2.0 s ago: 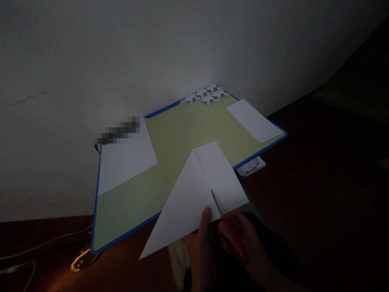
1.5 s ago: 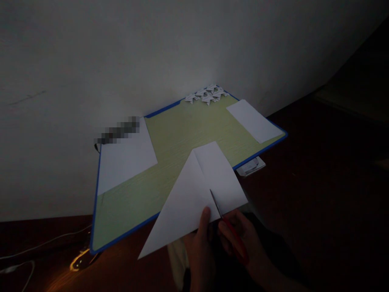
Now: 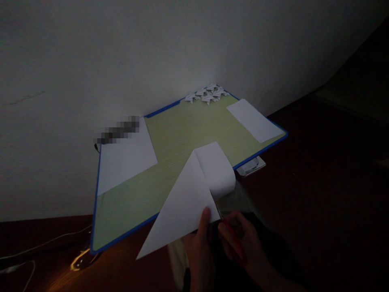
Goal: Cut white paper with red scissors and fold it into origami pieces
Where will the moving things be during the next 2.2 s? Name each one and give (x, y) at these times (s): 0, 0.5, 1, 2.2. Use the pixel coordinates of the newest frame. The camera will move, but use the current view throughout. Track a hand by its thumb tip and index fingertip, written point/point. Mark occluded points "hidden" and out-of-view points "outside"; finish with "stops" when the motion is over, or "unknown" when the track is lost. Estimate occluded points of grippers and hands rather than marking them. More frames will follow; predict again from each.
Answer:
red-handled scissors: (226, 227) (228, 232) (235, 227) (237, 230)
right hand: (219, 222)/(224, 230) (223, 231)/(226, 233) (227, 233)/(231, 226) (230, 233)/(228, 229)

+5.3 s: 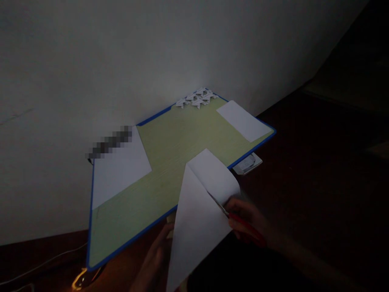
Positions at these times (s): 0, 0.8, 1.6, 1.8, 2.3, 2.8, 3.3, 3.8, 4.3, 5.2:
folded white paper sheet: hidden (199, 208) (201, 208) (201, 207) (201, 207) (201, 207) (200, 207) (191, 207) (184, 206) (182, 205)
red-handled scissors: (235, 218) (234, 223) (235, 222) (235, 221) (234, 222) (234, 222) (233, 223) (234, 225) (236, 222) (241, 225)
right hand: (226, 222)/(229, 221) (228, 234)/(227, 227) (228, 232)/(229, 225) (228, 231)/(231, 226) (227, 230)/(232, 227) (225, 231)/(231, 228) (224, 232)/(231, 229) (230, 238)/(227, 225) (239, 243)/(220, 217) (246, 244)/(224, 209)

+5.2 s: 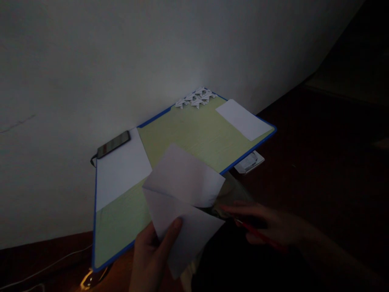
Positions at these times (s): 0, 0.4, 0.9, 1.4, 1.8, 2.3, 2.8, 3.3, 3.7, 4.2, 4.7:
folded white paper sheet: (183, 206) (184, 207) (191, 209) (200, 215) (194, 215) (184, 213) (195, 215) stops
red-handled scissors: (242, 225) (241, 223) (235, 227) (231, 225) (231, 225) (236, 232) (230, 229) stops
left hand: (178, 221)/(177, 222) (181, 221)/(178, 218) (186, 221)/(182, 217) (199, 224)/(187, 215) (192, 223)/(180, 207) (183, 225)/(167, 210) (190, 222)/(181, 209) (194, 224)/(190, 228) (191, 221)/(187, 224) stops
right hand: (247, 244)/(225, 209) (246, 241)/(228, 219) (242, 249)/(220, 222) (230, 242)/(214, 221) (234, 245)/(215, 224) (242, 256)/(218, 229) (230, 249)/(211, 224) (227, 249)/(209, 225) (229, 252)/(210, 229) stops

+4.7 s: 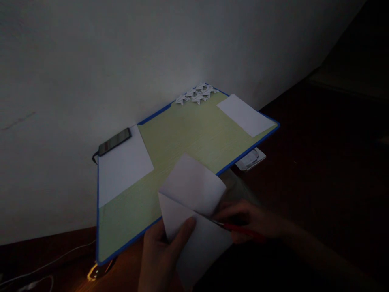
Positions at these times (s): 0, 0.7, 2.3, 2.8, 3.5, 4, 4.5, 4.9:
folded white paper sheet: (196, 213) (199, 214) (197, 217) (198, 217) (199, 218) stops
right hand: (231, 249)/(208, 225) (229, 247)/(208, 224) (223, 241)/(212, 235) (222, 242)/(206, 225) (224, 246)/(205, 224) (225, 246)/(205, 224) (222, 246)/(204, 227) (218, 242)/(206, 231)

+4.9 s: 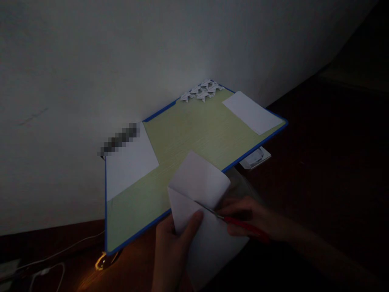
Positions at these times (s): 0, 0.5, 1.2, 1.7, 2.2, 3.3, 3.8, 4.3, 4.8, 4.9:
folded white paper sheet: (205, 215) (203, 216) (203, 214) (204, 215) (204, 215) (185, 205) (184, 211) (158, 253) (167, 248) (172, 247)
red-handled scissors: (229, 220) (228, 220) (227, 222) (227, 222) (227, 223) (238, 220) (241, 235) (252, 281) (239, 274) (237, 273)
left hand: (201, 213)/(198, 217) (196, 209)/(197, 217) (192, 208)/(194, 223) (193, 207)/(195, 223) (194, 207)/(195, 224) (176, 214)/(178, 217) (172, 222)/(175, 223) (135, 281)/(150, 260) (147, 279)/(159, 259) (154, 277)/(164, 259)
right hand: (224, 236)/(211, 226) (222, 235)/(208, 220) (221, 234)/(210, 229) (220, 232)/(216, 234) (218, 231)/(216, 235) (236, 230)/(220, 211) (239, 263)/(215, 226) outside/(206, 252) outside/(209, 258) outside/(206, 260)

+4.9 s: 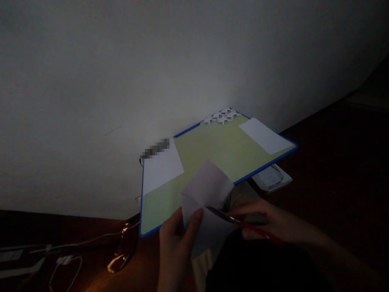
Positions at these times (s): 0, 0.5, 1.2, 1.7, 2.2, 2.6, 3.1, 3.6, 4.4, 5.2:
folded white paper sheet: (207, 204) (213, 213) (216, 216) (217, 216) (218, 217) (219, 218) (219, 218) (217, 220) (214, 223) (205, 204)
red-handled scissors: (242, 225) (236, 225) (234, 221) (235, 223) (235, 224) (235, 225) (235, 225) (235, 226) (234, 229) (250, 227)
left hand: (201, 211)/(202, 213) (205, 211)/(203, 223) (208, 207)/(206, 222) (207, 207)/(207, 222) (211, 208)/(211, 221) (211, 210)/(212, 218) (211, 209)/(212, 216) (211, 209)/(213, 216) (208, 207)/(208, 219) (190, 209)/(192, 217)
right hand: (241, 241)/(225, 218) (232, 240)/(218, 218) (226, 234)/(213, 217) (228, 239)/(213, 217) (227, 236)/(212, 222) (225, 237)/(212, 223) (225, 240)/(213, 223) (224, 241)/(213, 228) (221, 243)/(214, 231) (242, 246)/(226, 207)

